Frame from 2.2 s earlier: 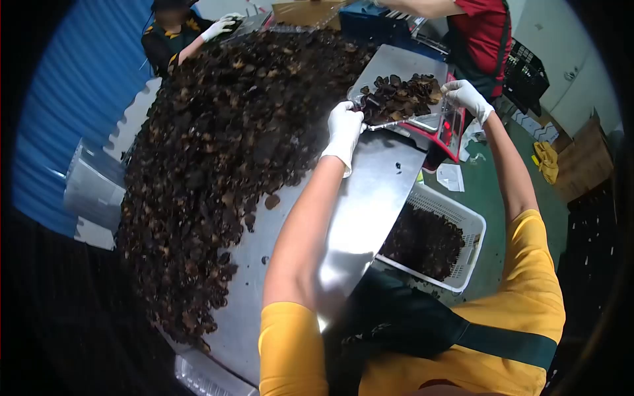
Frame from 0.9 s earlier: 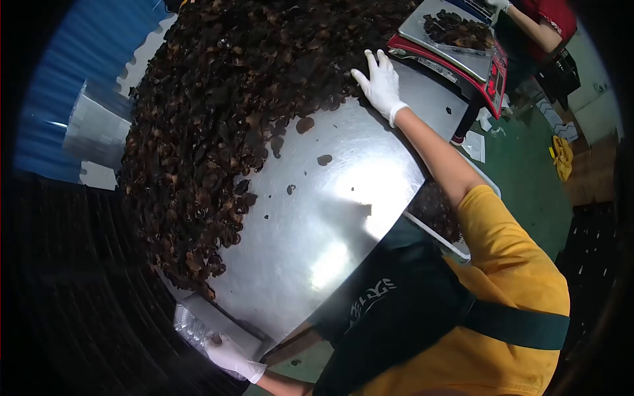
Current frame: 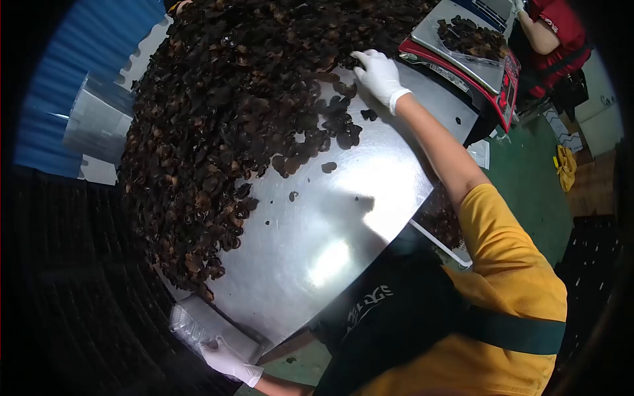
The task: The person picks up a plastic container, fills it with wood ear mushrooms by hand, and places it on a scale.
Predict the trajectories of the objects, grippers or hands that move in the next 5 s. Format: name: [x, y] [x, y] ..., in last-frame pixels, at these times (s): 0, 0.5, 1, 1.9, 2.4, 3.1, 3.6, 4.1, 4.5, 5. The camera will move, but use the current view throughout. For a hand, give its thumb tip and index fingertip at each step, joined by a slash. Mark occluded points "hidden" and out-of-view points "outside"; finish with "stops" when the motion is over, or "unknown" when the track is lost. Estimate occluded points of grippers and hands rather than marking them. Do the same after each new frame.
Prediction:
clear plastic container: [201, 335] [198, 336] [304, 270] [320, 256] stops
left hand: [217, 339]/[207, 340] [214, 339]/[210, 343] [332, 289]/[331, 285] [298, 262]/[293, 251] [398, 194]/[405, 190] [306, 215]/[309, 203] [288, 222]/[283, 206] [290, 217]/[273, 197] [315, 195]/[281, 137] [324, 190]/[280, 138]
right hand: [356, 68]/[354, 57] [388, 87]/[382, 81] [343, 186]/[345, 185] [444, 173]/[442, 162] [405, 143]/[401, 123] [329, 127]/[327, 121] [305, 165]/[283, 156] [359, 148]/[349, 123] [358, 158]/[339, 115] [348, 173]/[324, 113]

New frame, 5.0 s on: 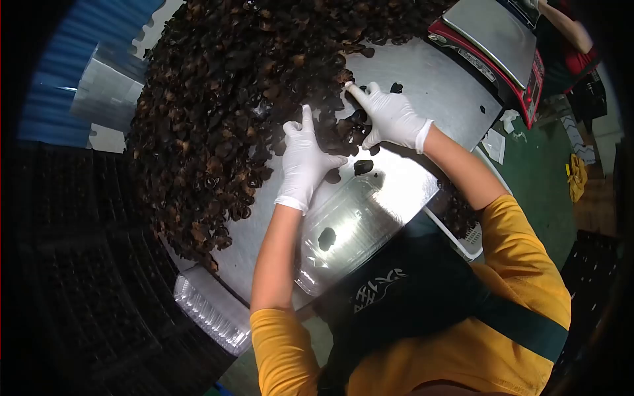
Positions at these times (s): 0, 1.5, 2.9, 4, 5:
clear plastic container: [345, 232] [325, 234] [320, 259] [311, 251] [307, 237]
left hand: [343, 163]/[301, 107] [321, 273]/[297, 252] [285, 213]/[291, 198] [285, 267]/[266, 252] [263, 142]/[261, 143]
right hand: [369, 148]/[349, 84] [346, 79]/[338, 69] [346, 159]/[332, 152] [478, 169]/[480, 158] [357, 133]/[350, 124]

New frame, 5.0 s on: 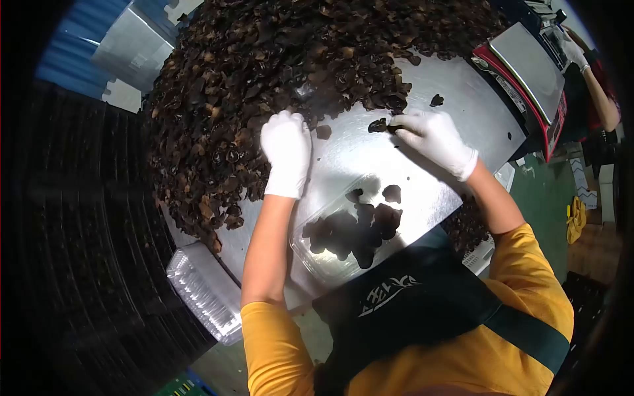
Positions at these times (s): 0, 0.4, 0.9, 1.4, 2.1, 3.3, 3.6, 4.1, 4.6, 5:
left hand: [300, 124]/[298, 125] [448, 222]/[459, 193] [294, 241]/[285, 228] [295, 232]/[295, 219] [327, 141]/[321, 123] [258, 207]/[253, 200] [229, 142]/[214, 124] [211, 166]/[207, 158] [232, 196]/[230, 178] [235, 205]/[244, 182]
right hand: [402, 133]/[396, 123] [425, 92]/[418, 61] [337, 108]/[330, 100] [277, 110]/[283, 105] [450, 162]/[454, 153] [299, 141]/[287, 130] [355, 94]/[349, 83] [379, 102]/[371, 94] [305, 132]/[295, 122] [331, 72]/[327, 57]

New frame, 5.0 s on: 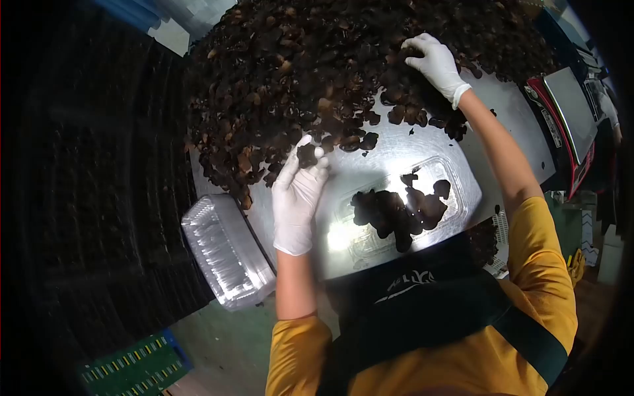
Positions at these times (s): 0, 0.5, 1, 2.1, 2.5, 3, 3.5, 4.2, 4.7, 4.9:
clear plastic container: [400, 210] [400, 210] [400, 210] [400, 210] [400, 210] [400, 210] [390, 203] [388, 204] [399, 202] [419, 188]
handful of wood ear mushrooms: hidden hidden [423, 102] [447, 199] [435, 215] [435, 215] [435, 215] hidden hidden hidden
left hand: [292, 159]/[306, 139] [350, 134]/[353, 139] [381, 100]/[378, 95] [404, 214]/[403, 178] [394, 231]/[380, 194] [396, 240]/[375, 199] [337, 232]/[329, 216] [341, 235]/[330, 214] [344, 234]/[337, 211] [362, 222]/[358, 197]
right hand: [407, 61]/[406, 46] [457, 79]/[452, 83] [423, 116]/[424, 110] [442, 211]/[434, 178] [457, 191]/[454, 168] [456, 179]/[455, 151] [449, 152]/[448, 132] [438, 190]/[428, 168] [459, 208]/[458, 196] [482, 196]/[476, 186]

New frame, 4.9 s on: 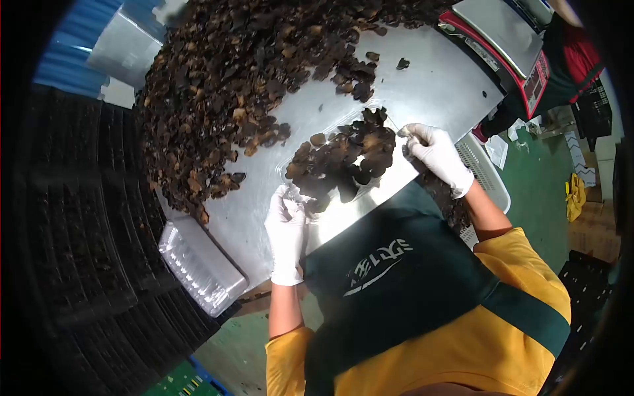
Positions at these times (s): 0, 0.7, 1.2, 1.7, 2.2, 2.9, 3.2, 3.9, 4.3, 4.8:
clear plastic container: [343, 158] [492, 36] [506, 23] [506, 23] [506, 23] [506, 23] [506, 23] [506, 23] hidden hidden
clear plastic container: hidden hidden hidden hidden [187, 260] [182, 255] [280, 217] [275, 221] [294, 213] [309, 193]
left hand: [297, 205]/[287, 184] [467, 40]/[452, 20] [421, 60]/[419, 46] [210, 267]/[194, 260] [209, 273]/[203, 268] [206, 275]/[205, 280] [293, 259]/[289, 254] [284, 267]/[282, 263] [312, 242]/[310, 235] [325, 235]/[313, 218]
right hand: [411, 145]/[402, 138] [534, 51]/[529, 48] [433, 153]/[424, 142] [449, 147]/[447, 141] [362, 96]/[359, 86] [346, 88]/[345, 81] [312, 168]/[304, 158] [348, 109]/[350, 105] [468, 111]/[469, 94] [327, 122]/[313, 111]

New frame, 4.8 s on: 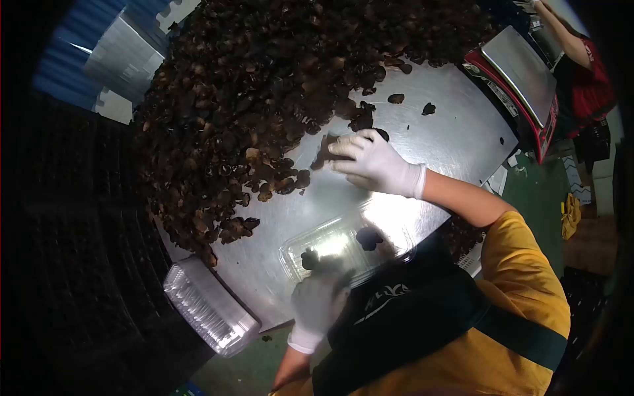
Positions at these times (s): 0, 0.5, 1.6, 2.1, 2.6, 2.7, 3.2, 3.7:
clear plastic container: [335, 252] [358, 247] stops
left hand: [347, 289]/[337, 274] [326, 195]/[322, 164] [353, 256]/[347, 232] [348, 165]/[340, 157] [346, 234]/[347, 217] [342, 203]/[341, 187] [334, 140]/[336, 131] [329, 258]/[330, 240]
right hand: [351, 172]/[337, 160] [400, 144]/[395, 127] [381, 234]/[370, 217] [424, 182]/[423, 169] [371, 130]/[366, 103] [370, 122]/[364, 101] [390, 169]/[382, 154] [359, 134]/[359, 121]

